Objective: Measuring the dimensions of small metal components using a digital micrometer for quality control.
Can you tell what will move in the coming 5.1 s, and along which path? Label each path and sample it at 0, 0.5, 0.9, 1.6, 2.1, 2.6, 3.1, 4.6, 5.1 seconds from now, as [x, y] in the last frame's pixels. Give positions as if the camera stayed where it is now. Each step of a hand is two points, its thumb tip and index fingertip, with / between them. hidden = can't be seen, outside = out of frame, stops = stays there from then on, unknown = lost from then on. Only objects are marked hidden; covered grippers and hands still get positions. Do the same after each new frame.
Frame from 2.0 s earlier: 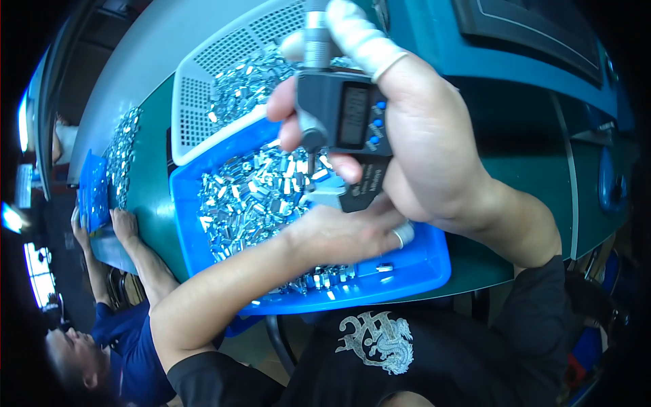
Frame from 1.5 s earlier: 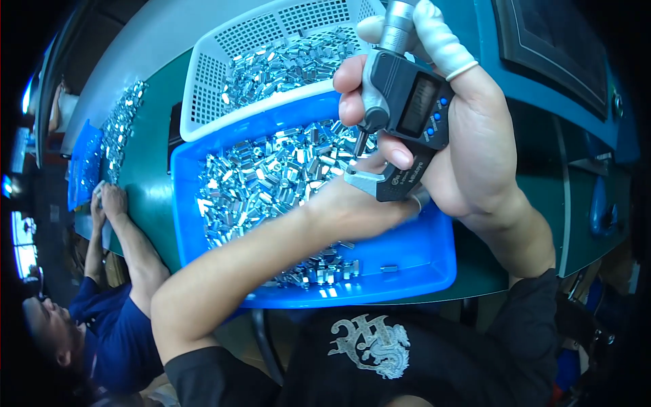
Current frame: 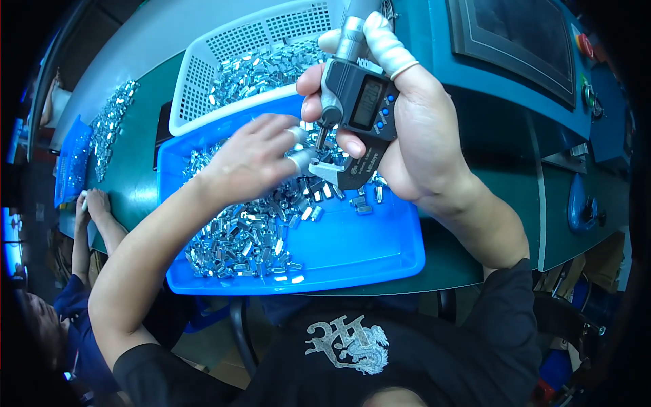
digital micrometer: [354, 100] [348, 98] [337, 107] [334, 113] [332, 109] [329, 113] stops
small silver metal part: hidden [308, 126] [296, 131] [302, 149] [301, 149] [301, 152] hidden hidden hidden
left hand: [296, 172]/[311, 161] [299, 139]/[301, 122] [290, 146]/[294, 130] [295, 155]/[303, 143] [294, 153]/[303, 142] [292, 158]/[296, 147] [273, 140]/[268, 122] [295, 159]/[301, 145] [297, 161]/[303, 149]
right hand: [391, 23]/[331, 45] [376, 31]/[326, 55] [356, 49]/[320, 72] [362, 56]/[315, 72] [354, 54]/[319, 79] [342, 59]/[309, 82] [345, 57]/[311, 81] [356, 57]/[314, 75] [351, 58]/[316, 84]

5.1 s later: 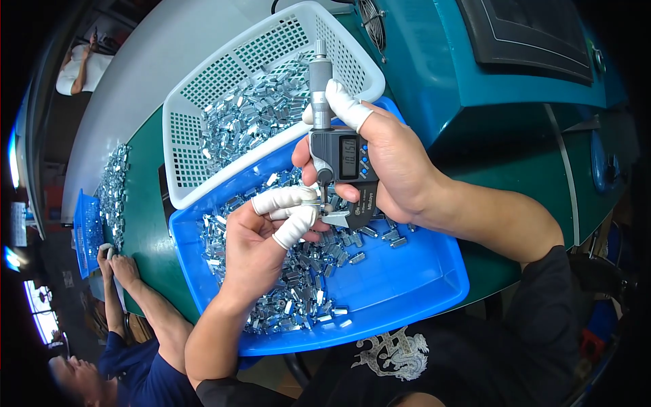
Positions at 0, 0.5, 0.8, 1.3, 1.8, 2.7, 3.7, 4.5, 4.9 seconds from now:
small silver metal part: hidden hidden hidden hidden hidden hidden hidden [308, 189] [322, 203]
left hand: [312, 213]/[315, 196] [301, 210]/[298, 191] [245, 172]/[229, 150] [299, 228]/[294, 213] [307, 221]/[303, 191] [313, 218]/[314, 197] [226, 168]/[199, 140] [300, 198]/[288, 191] [309, 213]/[308, 192]
right hand: [340, 82]/[308, 124] [334, 84]/[303, 119] [335, 82]/[303, 120] [333, 83]/[301, 121] [335, 83]/[301, 119] [335, 84]/[308, 127] [326, 90]/[296, 118] [333, 83]/[300, 117] [341, 82]/[302, 114]

